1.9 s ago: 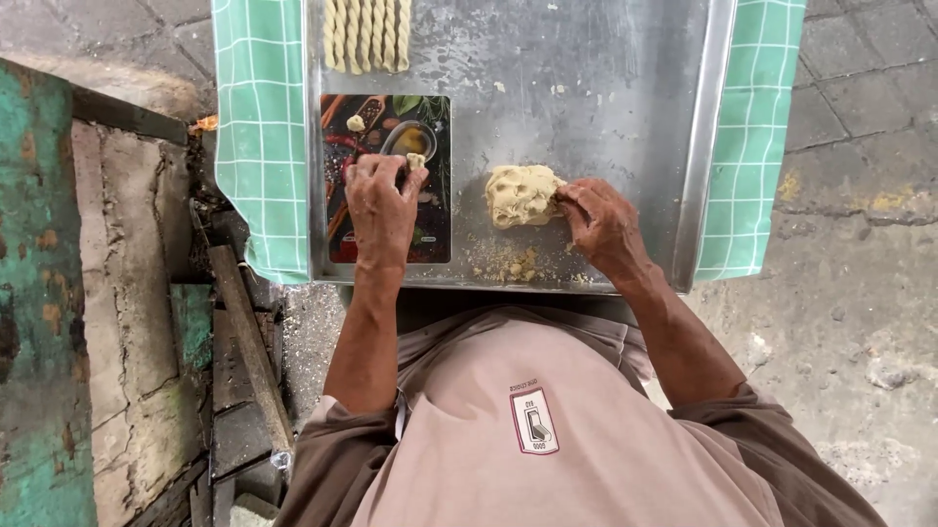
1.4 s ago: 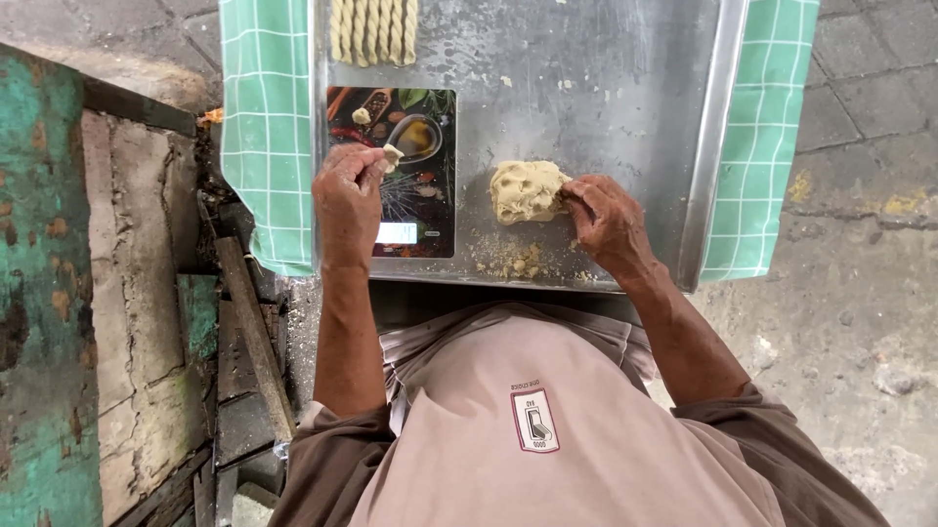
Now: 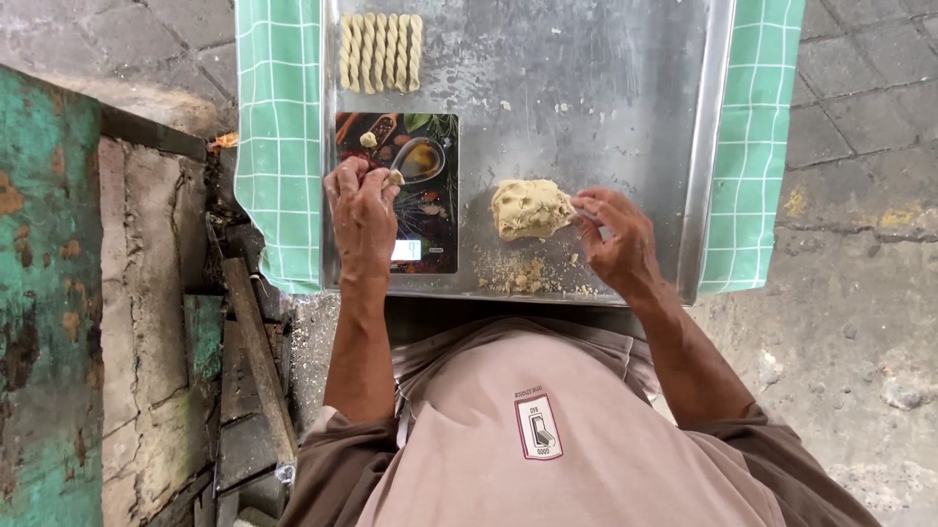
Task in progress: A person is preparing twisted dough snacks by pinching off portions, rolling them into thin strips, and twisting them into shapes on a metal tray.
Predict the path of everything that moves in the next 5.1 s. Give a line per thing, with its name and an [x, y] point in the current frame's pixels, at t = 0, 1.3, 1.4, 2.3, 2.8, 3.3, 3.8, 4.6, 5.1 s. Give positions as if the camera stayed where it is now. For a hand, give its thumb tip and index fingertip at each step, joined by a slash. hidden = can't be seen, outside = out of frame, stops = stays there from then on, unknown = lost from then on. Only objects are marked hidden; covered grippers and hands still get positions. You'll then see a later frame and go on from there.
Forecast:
small dough portion: [394, 177] [561, 245] [562, 247] [572, 252] [545, 231] [553, 242] [553, 236] [567, 233] [575, 236]
left hand: [390, 186]/[384, 175] [558, 243]/[557, 236] [555, 242]/[557, 246] [569, 258]/[567, 258] [536, 230]/[533, 232] [554, 250]/[546, 249] [550, 245]/[540, 231] [565, 230]/[558, 230] [561, 228]/[569, 255]
right hand: [572, 215]/[570, 203] [560, 251]/[567, 228] [558, 252]/[572, 208] [567, 258]/[566, 253] [542, 255]/[547, 231] [554, 235]/[552, 229] [556, 242]/[552, 229] [553, 247]/[561, 225] [570, 241]/[566, 232]

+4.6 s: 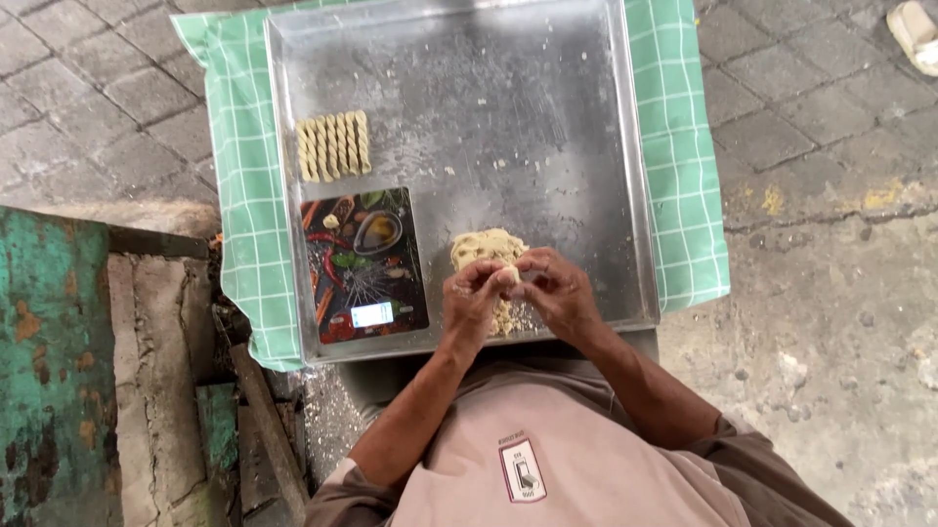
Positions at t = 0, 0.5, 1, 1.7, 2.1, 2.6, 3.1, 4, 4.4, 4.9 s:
left hand: [513, 272]/[509, 272] [506, 271]/[521, 294] [520, 272]/[503, 245] [513, 269]/[518, 280] [509, 268]/[513, 270] [510, 272]/[516, 266] [507, 266]/[519, 281] [510, 264]/[511, 260] [505, 261]/[513, 261] [512, 264]/[514, 252]
right hand: [505, 289]/[509, 268] [519, 282]/[518, 273] [523, 267]/[517, 257] [528, 253]/[524, 268] [515, 269]/[516, 272] [528, 266]/[533, 258] [513, 293]/[524, 253] [521, 253]/[525, 251] [517, 264]/[516, 260] [515, 269]/[519, 253]

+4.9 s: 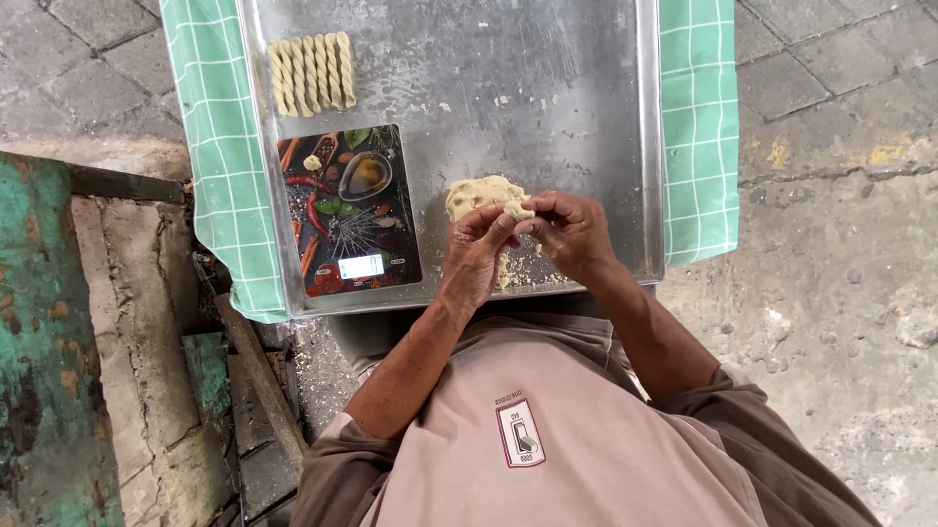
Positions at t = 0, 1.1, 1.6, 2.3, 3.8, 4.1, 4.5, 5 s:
small dough portion: [517, 211] [539, 224] [534, 225] [517, 223] [571, 108] hidden hidden hidden
left hand: [514, 216]/[516, 203] [533, 230]/[536, 234] [542, 233]/[537, 206] [513, 221]/[521, 218] [514, 307]/[510, 293] stops
right hand: [517, 221]/[523, 204] [535, 239]/[543, 218] [535, 231]/[535, 214] [517, 230]/[519, 221] [521, 25]/outside [522, 197]/[541, 143] [516, 86]/[527, 25] [527, 175]/[537, 116]

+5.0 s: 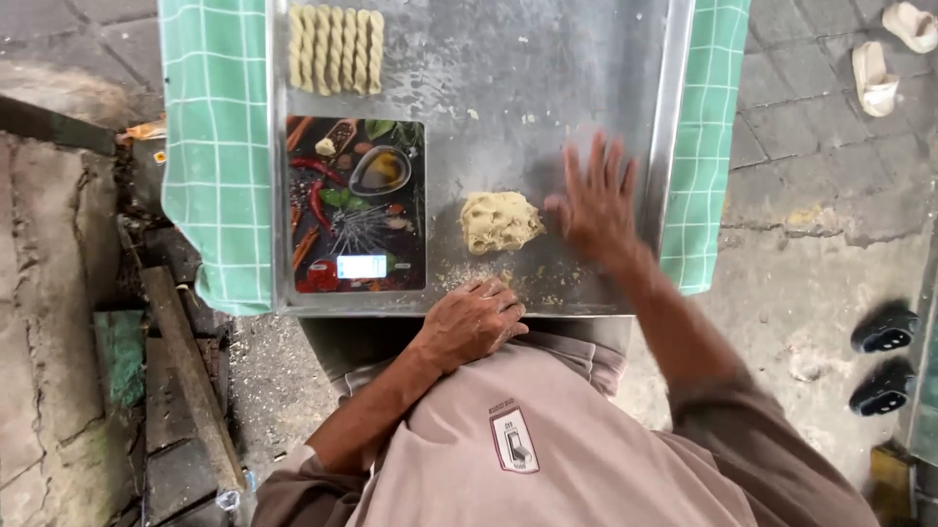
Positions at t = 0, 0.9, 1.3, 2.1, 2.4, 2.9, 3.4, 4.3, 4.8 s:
small dough portion: hidden hidden [594, 153] hidden hidden [593, 197] [591, 167] [586, 106] [586, 187]
right hand: [548, 198]/[567, 143] [547, 232]/[557, 181] [549, 72]/[560, 12] [560, 81]/[580, 27] [565, 54]/[599, 2] [556, 199]/[578, 152] [550, 77]/[577, 24] [568, 30]/outside [570, 196]/[583, 153]

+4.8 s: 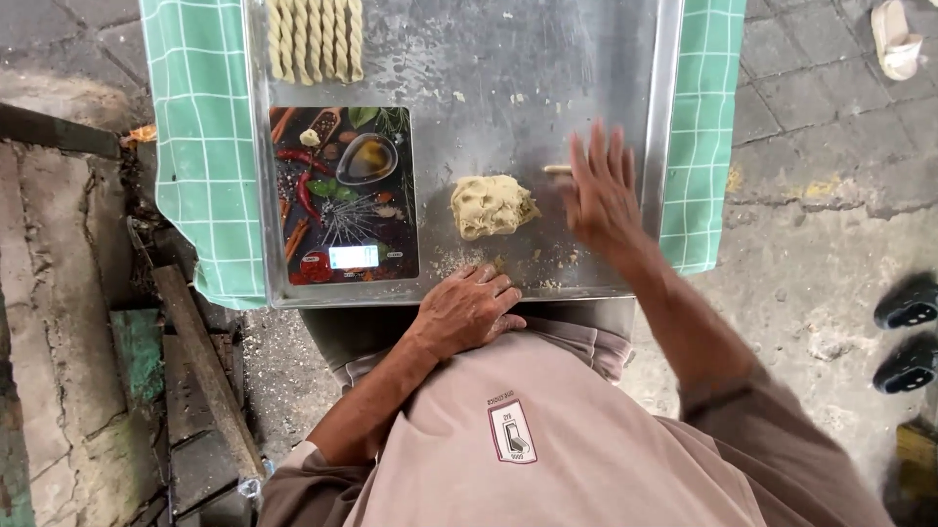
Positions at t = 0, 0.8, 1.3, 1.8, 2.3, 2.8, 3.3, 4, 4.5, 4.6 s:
small dough portion: [577, 168] [580, 175] [571, 99] [580, 176] [568, 111] [579, 179] [550, 95] [579, 134] [587, 82] [583, 81]
right hand: [561, 177]/[575, 133] [538, 200]/[548, 153] [528, 8]/outside [553, 208]/[561, 163] [534, 17]/outside [540, 192]/[549, 145] [543, 38]/[532, 21] [591, 125]/[589, 96] [543, 15]/[542, 23] [548, 14]/[545, 11]

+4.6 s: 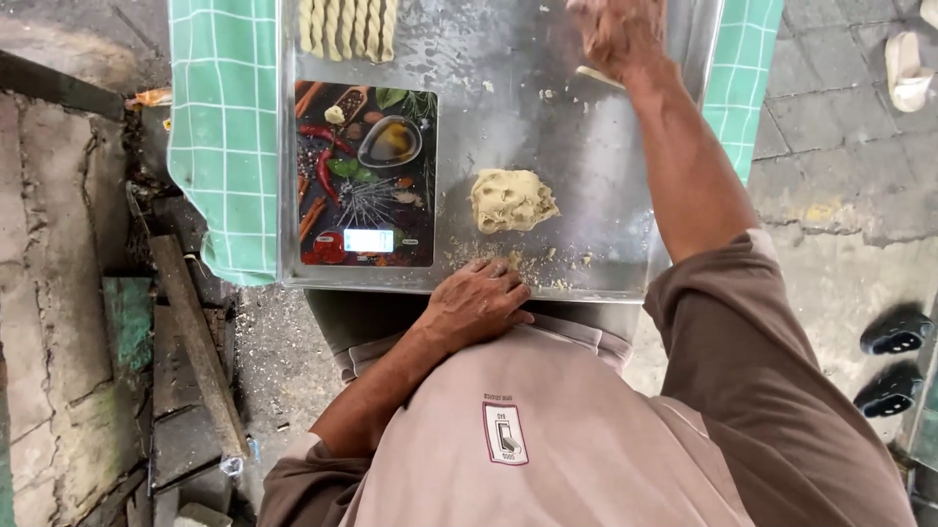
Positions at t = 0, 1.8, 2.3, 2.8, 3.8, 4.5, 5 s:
small dough portion: [610, 79] [613, 75] [602, 173] [607, 151] [618, 105] [616, 115] [615, 123]
right hand: [581, 7]/[577, 4] [574, 11]/outside [566, 187]/[587, 134] unknown

